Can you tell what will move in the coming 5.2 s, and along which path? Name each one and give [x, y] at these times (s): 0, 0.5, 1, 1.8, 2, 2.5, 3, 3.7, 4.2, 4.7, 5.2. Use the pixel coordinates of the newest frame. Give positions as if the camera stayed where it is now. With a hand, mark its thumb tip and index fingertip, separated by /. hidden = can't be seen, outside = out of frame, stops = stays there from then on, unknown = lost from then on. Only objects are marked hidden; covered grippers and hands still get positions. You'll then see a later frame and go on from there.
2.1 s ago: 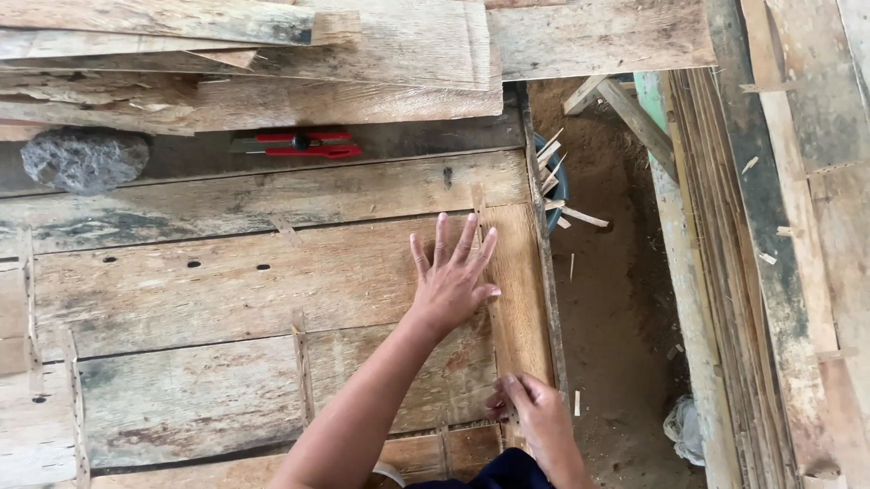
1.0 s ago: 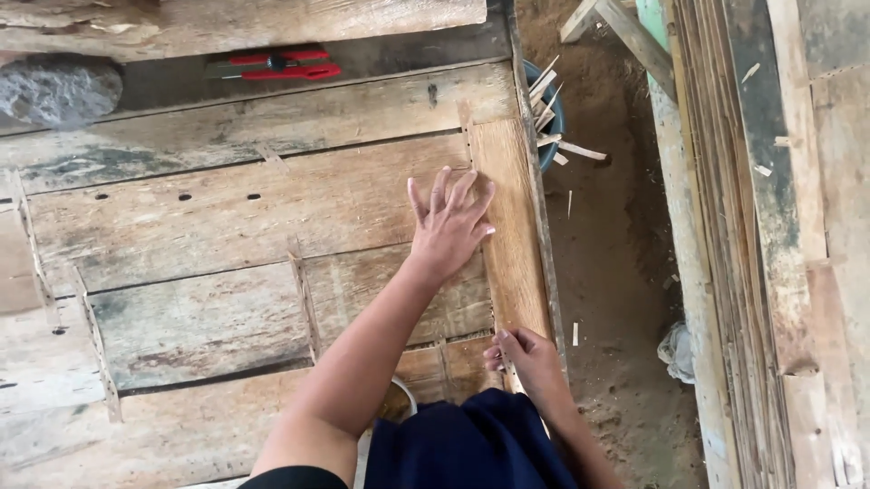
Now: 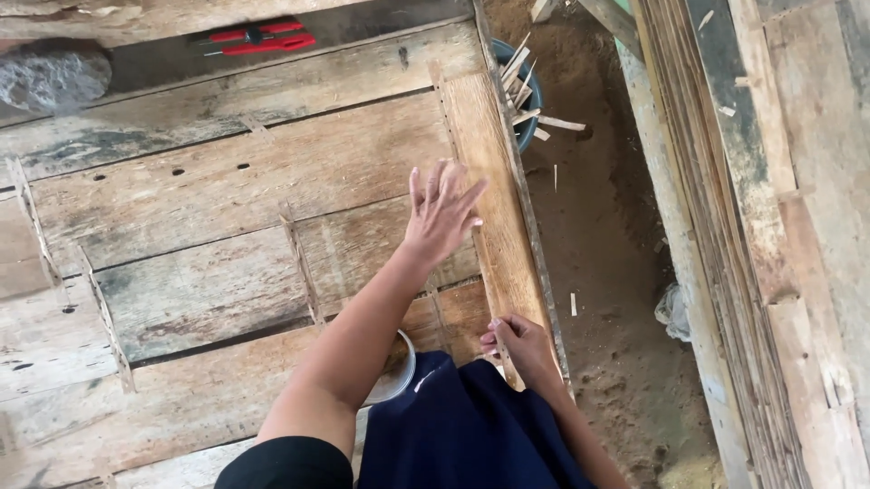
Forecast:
perforated brown paper tape strip: [474, 224] [475, 239] [477, 241] [480, 241] [481, 242] [486, 244] [482, 244] [481, 240] [482, 237] [483, 237] [481, 229]
left hand: [478, 219]/[484, 181] [484, 240]/[489, 196] [488, 256]/[497, 213] [504, 281]/[502, 230] [497, 278]/[506, 229] [501, 299]/[498, 266] [506, 360]/[503, 327] [513, 365]/[507, 339] [510, 366]/[509, 337] [512, 367]/[509, 345] [494, 364]/[506, 343]
right hand: [492, 322]/[485, 327] [497, 346]/[491, 353] [504, 364]/[496, 371] [509, 378]/[502, 388] [511, 382]/[506, 395] [511, 382]/[507, 399] [508, 382]/[504, 400] [511, 385]/[505, 397] [543, 377]/[546, 373] [490, 290]/[537, 243] [497, 358]/[547, 301]

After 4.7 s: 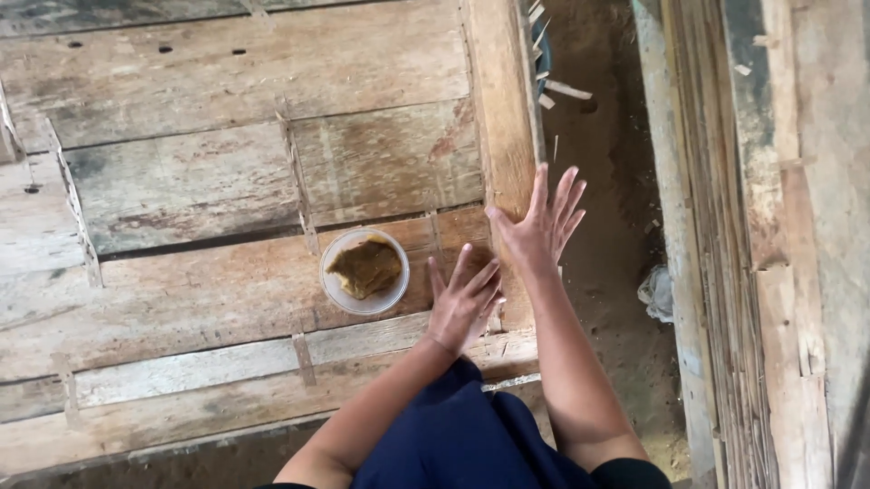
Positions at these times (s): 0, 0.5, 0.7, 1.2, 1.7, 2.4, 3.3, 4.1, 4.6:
left hand: [503, 297]/[502, 274] [485, 293]/[499, 272] [499, 293]/[500, 273] [500, 293]/[499, 265] [480, 251]/[476, 214] [492, 241]/[486, 204] [482, 228]/[484, 199] [243, 312]/[229, 295] outside
right hand: [489, 213]/[543, 165] [489, 286]/[546, 229] [489, 307]/[547, 252] [495, 316]/[561, 266] [476, 215]/[489, 183] outside outside [470, 280]/[470, 256] [4, 425]/outside

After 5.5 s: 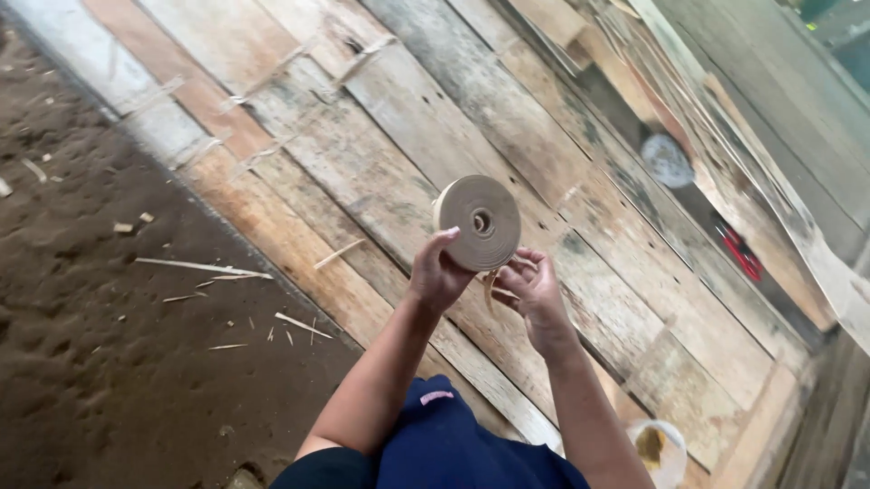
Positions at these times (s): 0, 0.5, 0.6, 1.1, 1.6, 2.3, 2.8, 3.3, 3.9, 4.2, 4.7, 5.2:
roll of brown paper tape: [478, 223] [630, 322] [661, 362] outside outside hidden hidden hidden [571, 314] stops
perforated brown paper tape strip: hidden hidden hidden hidden hidden hidden hidden hidden outside outside [671, 467] [647, 451]
left hand: [456, 230]/[468, 212] [592, 284]/[628, 297] [633, 303]/[675, 324] outside [747, 471]/outside outside outside outside [586, 363]/[602, 325] outside/[746, 485] [658, 472]/[645, 486] [640, 452]/[633, 464]
right hand: [504, 269]/[521, 251] [661, 377]/[660, 377] [702, 413]/[703, 411] outside/[734, 460] outside outside outside outside outside outside [782, 473]/[785, 467] [620, 471]/[645, 436]

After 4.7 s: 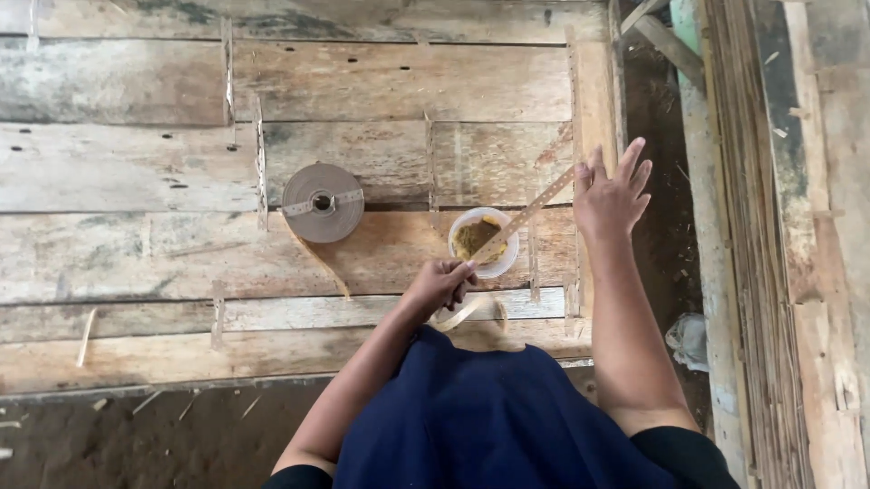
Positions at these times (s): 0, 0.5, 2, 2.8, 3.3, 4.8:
perforated brown paper tape strip: [489, 247] [484, 246] [605, 201] [598, 205] [603, 213] [603, 231]
left hand: [474, 264]/[475, 282] [465, 255]/[468, 270] [566, 147]/[567, 150] [570, 144]/[558, 132] [580, 162]/[582, 138] [573, 248]/[585, 225]
right hand: [582, 165]/[597, 152] [476, 279]/[465, 237] [595, 264]/[584, 275] [588, 263]/[578, 269] [583, 263]/[574, 271] [581, 263]/[572, 274]

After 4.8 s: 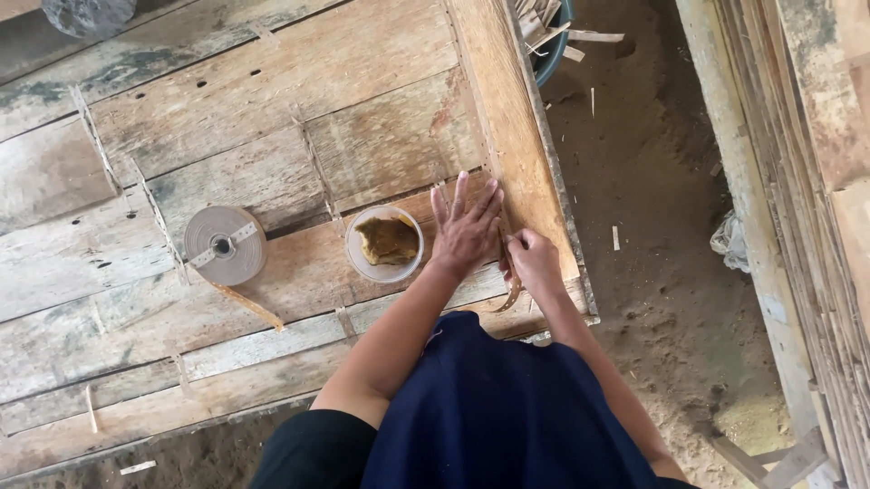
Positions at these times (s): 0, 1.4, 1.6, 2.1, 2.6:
perforated brown paper tape strip: [499, 206] [461, 130] stops
short scrap of brown paper tape: hidden [576, 164] [579, 163] [576, 159] [596, 163]
left hand: [497, 220]/[504, 191] [511, 79]/[495, 38] [508, 76]/[496, 37] outside [542, 171]/[530, 116]
right hand: [503, 240]/[499, 253] [565, 177]/[579, 174] [563, 177]/[581, 171] [563, 169]/[578, 160] [587, 178]/[594, 176]

